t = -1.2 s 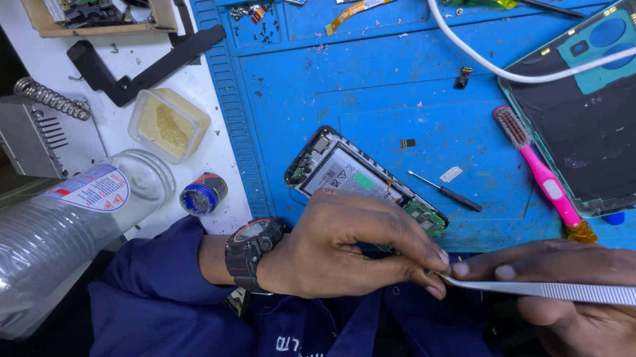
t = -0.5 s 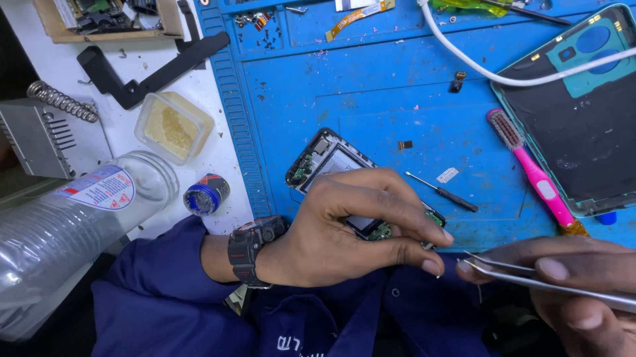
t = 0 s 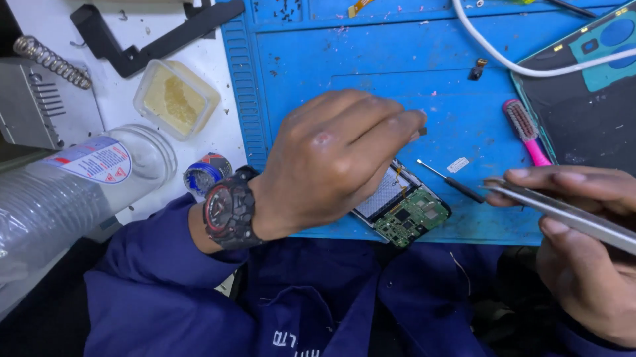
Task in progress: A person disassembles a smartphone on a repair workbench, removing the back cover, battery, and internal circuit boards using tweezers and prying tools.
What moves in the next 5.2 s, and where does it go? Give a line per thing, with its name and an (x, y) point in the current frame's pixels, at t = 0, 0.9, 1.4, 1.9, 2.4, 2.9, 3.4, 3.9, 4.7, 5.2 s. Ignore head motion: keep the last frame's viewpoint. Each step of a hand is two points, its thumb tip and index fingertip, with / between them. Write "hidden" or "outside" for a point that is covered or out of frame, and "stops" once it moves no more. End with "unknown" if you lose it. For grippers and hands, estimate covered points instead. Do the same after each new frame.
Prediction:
curved metal tweezers: (576, 218) (470, 203) (472, 197) (478, 208) (480, 211) (481, 211) (504, 175) (500, 169) (485, 175) (492, 167)
left hand: (411, 132)/(420, 125) (363, 85)/(360, 118) (397, 98)/(393, 102) (390, 95)/(386, 104) (372, 90)/(375, 114) (372, 89)/(370, 126) (387, 88)/(384, 108) (374, 75)/(373, 110) (371, 80)/(366, 114) (368, 91)/(359, 116)
right hand: (559, 219)/(565, 186) (426, 157)/(434, 158) (424, 175)/(433, 156) (431, 175)/(440, 155) (448, 179)/(448, 155) (442, 173)/(442, 156) (446, 142)/(450, 149) (451, 136)/(453, 141) (442, 140)/(440, 146) (436, 134)/(432, 143)

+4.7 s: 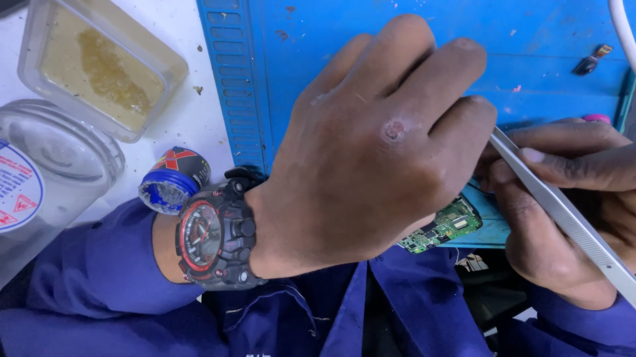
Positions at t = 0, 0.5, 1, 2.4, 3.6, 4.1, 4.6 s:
curved metal tweezers: (566, 215) (570, 201) (575, 198) outside outside outside outside
left hand: (467, 87)/(440, 134) (438, 89)/(430, 138) (433, 78)/(420, 135) (489, 125)/(485, 146) outside outside (555, 343)/(601, 351)
right hand: (511, 157)/(503, 161) (500, 145)/(483, 148) (511, 147)/(495, 154) (589, 191)/(620, 157) outside/(604, 273) (631, 343)/(602, 260) outside

